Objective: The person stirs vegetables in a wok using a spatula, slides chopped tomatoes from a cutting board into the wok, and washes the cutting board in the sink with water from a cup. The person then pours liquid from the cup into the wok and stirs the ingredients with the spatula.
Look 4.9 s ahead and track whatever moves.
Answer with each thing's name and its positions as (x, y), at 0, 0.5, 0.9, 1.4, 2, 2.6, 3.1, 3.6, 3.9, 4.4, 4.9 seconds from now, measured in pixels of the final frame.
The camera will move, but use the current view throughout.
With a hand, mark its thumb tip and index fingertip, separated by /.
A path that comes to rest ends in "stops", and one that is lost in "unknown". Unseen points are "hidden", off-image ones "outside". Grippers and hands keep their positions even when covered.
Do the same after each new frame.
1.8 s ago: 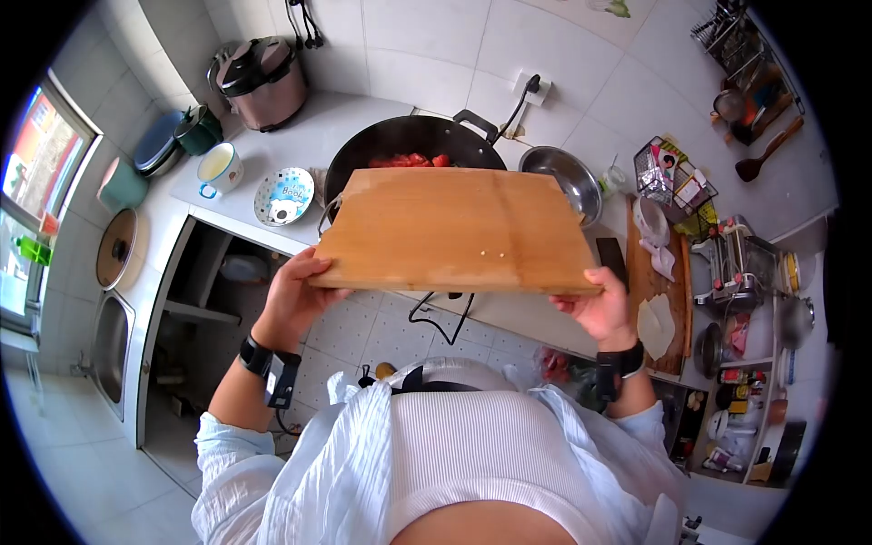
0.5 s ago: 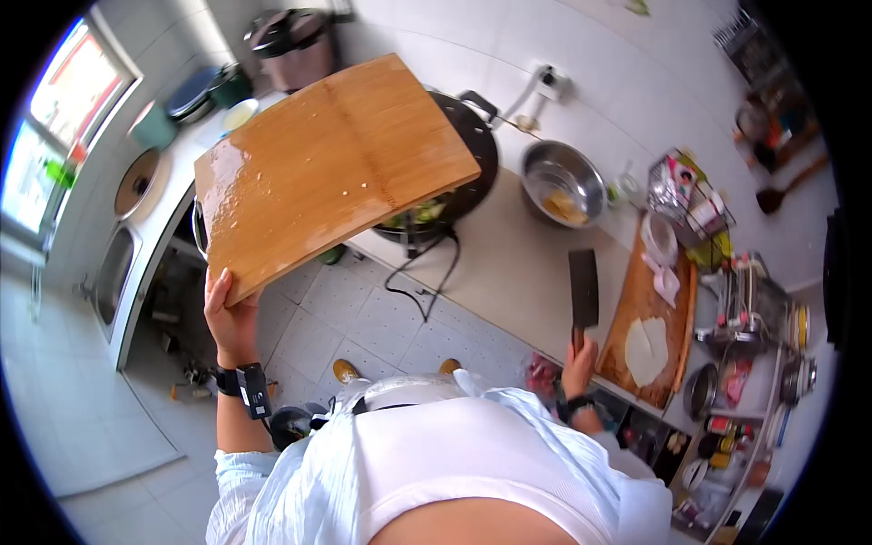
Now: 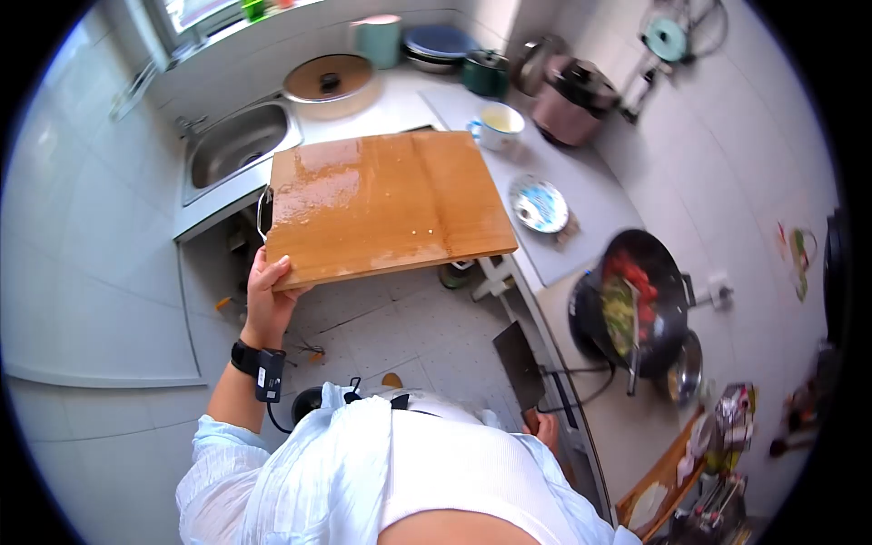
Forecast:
wooden cutting board with metal handle: (386, 204) (235, 174) (232, 159) (232, 161) (251, 156) stops
cleaver with wooden handle: (520, 371) (420, 216) (324, 136) (262, 146) (269, 142) stops
white enamel mug with blue rim: (499, 127) (499, 127) (499, 127) (499, 127) (499, 127) (499, 127) (499, 127) (499, 127) (502, 127) (436, 95) (254, 120)
left hand: (284, 259)/(287, 235) (210, 216)/(204, 211) (224, 175)/(216, 180) (226, 177)/(222, 181) (229, 184)/(236, 188) (241, 156)/(246, 159) (370, 159)/(374, 165) (478, 123)/(468, 132) (485, 133)/(479, 141) (408, 101)/(408, 112) (237, 131)/(234, 140)
right hand: (522, 431)/(535, 418) (444, 263)/(450, 248) (353, 148)/(352, 135) (272, 153)/(276, 145) (270, 154)/(273, 147) (337, 160)/(342, 156) (462, 317)/(472, 313) (567, 383)/(574, 379) (547, 398)/(548, 398) (504, 323)/(506, 320) (420, 235)/(421, 230)

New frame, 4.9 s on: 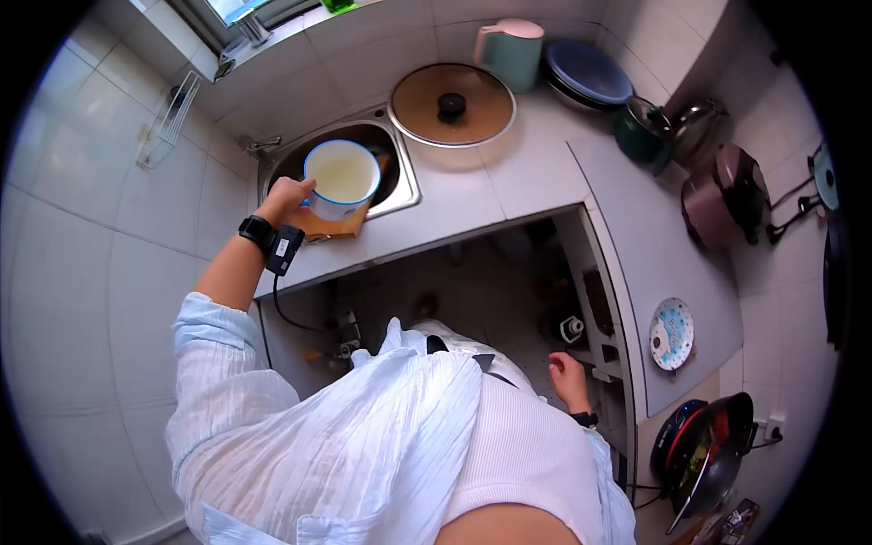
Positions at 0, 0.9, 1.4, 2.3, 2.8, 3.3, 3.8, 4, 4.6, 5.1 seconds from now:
white enamel mug with blue rim: (339, 178) (287, 175) (279, 147) (443, 182) (424, 175) (434, 183) stops
long metal spatula: (692, 490) (692, 490) (692, 490) (692, 490) (699, 481) (727, 490) (726, 516) (712, 516) (730, 502) (716, 481)
left hand: (314, 188)/(309, 196) (287, 195)/(277, 192) (273, 182)/(264, 175) (416, 212)/(413, 202) (403, 186)/(394, 208) (504, 236)/(500, 234) (689, 373)/(687, 371) (700, 417)/(698, 414) (686, 465)/(679, 457) (686, 473)/(678, 470)
right hand: (552, 366)/(553, 357) (363, 226)/(342, 210) (370, 226)/(352, 212) (585, 368)/(597, 350) (674, 528)/(697, 516) (705, 527)/(717, 513) outside/(724, 536) outside/(706, 544) (727, 527)/(728, 525) (709, 513)/(713, 507)

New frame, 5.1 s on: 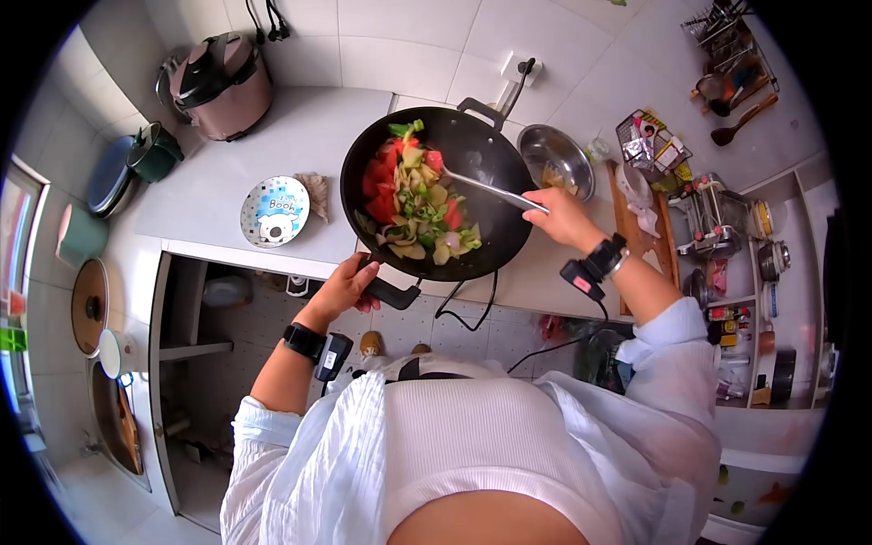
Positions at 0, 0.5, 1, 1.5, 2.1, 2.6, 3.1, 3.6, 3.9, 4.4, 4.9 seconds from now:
long metal spatula: (488, 189) (520, 197) (457, 200) (478, 237) (514, 233) (479, 196) (455, 230) (488, 139) (447, 184) (459, 201) (527, 178)
left hand: (376, 263)/(382, 267) (377, 264)/(375, 276) (373, 267)/(375, 275) (371, 271)/(376, 285) stops
right hand: (528, 216)/(525, 206) (588, 187)/(591, 190) (549, 232)/(544, 211) (541, 237)/(543, 241) (584, 243)/(567, 248) (524, 222)/(525, 216) (593, 263)/(553, 229) (556, 169)/(544, 151) (539, 203)/(506, 184) (558, 225)/(535, 207) (587, 166)/(596, 172)

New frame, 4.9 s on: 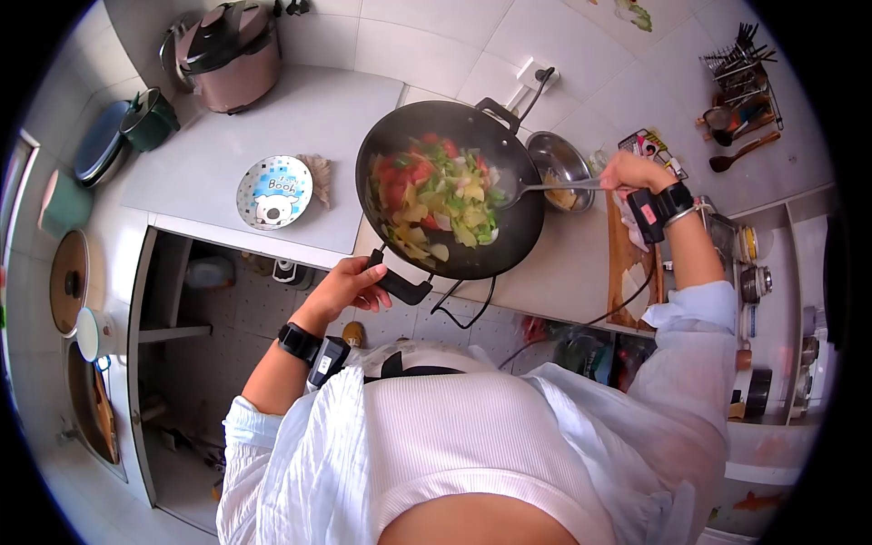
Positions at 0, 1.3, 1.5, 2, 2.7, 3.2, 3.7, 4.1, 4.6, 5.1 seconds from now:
long metal spatula: (552, 187) (502, 210) (513, 217) (531, 222) (553, 234) (481, 236) (547, 241) (477, 181) (510, 260) (553, 169)
left hand: (383, 264)/(387, 280) (385, 266)/(388, 278) (385, 265)/(388, 278) (384, 265)/(387, 279) (377, 265)/(381, 277) (366, 220)/(365, 200) (381, 197)/(390, 176) (387, 194)/(397, 174) (326, 224)/(344, 201) (300, 258)/(305, 238)
right hand: (602, 181)/(610, 187) (549, 234)/(542, 218) (596, 252)/(588, 232) (577, 224)/(574, 225) (607, 217)/(609, 226) (534, 271)/(524, 276) (602, 259)/(596, 258) (531, 228)/(512, 193) (597, 294)/(577, 267) (600, 211)/(595, 191)

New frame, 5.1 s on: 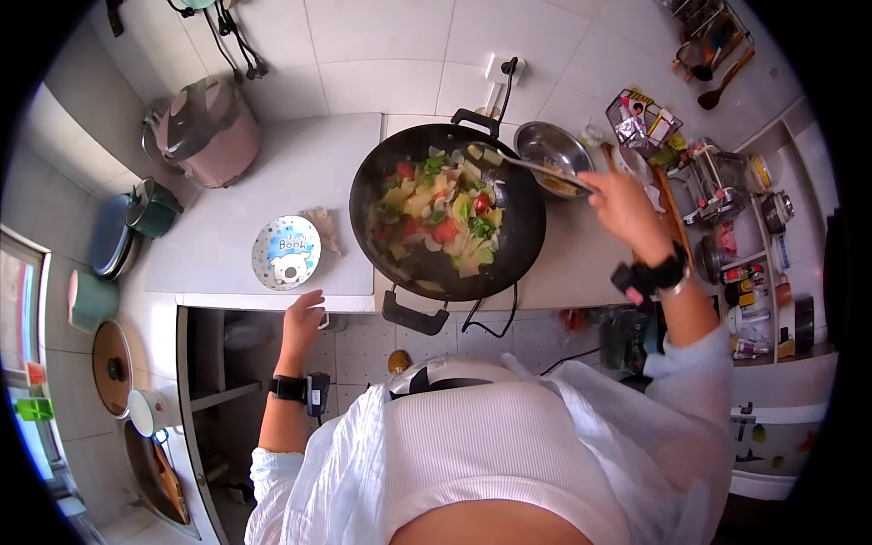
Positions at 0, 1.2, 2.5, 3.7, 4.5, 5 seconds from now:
long metal spatula: (535, 168) (518, 216) (490, 140) (506, 244) (517, 234) (529, 250)
left hand: (321, 311)/(322, 291) (384, 305)/(385, 306) (384, 305)/(385, 305) (384, 305)/(387, 311) stops
right hand: (593, 196)/(583, 178) (598, 234)/(582, 220) (535, 143)/(528, 139) (559, 221)/(541, 218) (573, 289)/(573, 270) (569, 301)/(570, 282)

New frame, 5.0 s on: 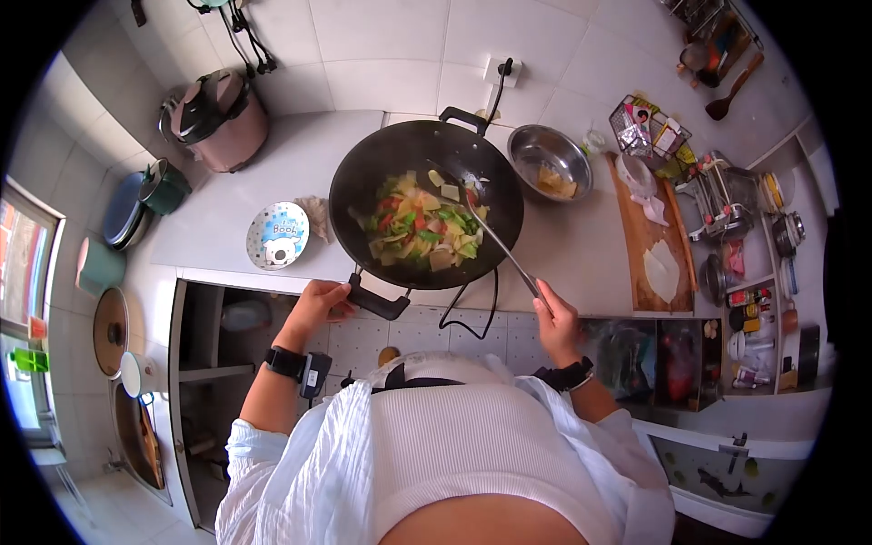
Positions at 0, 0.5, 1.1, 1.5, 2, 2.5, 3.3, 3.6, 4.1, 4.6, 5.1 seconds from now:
long metal spatula: (500, 245) (501, 242) (503, 240) (458, 211) (505, 229) (507, 238) (503, 235) (483, 212) (500, 257) (509, 169) (457, 195)
right hand: (539, 301)/(542, 281) (537, 298)/(541, 279) (537, 305)/(541, 287) (513, 259)/(497, 234) (540, 291)/(543, 272) (537, 294)/(542, 275) (542, 293)/(546, 273) (533, 251)/(524, 227) (588, 274)/(555, 252) (560, 171)/(563, 178) (520, 213)/(511, 196)

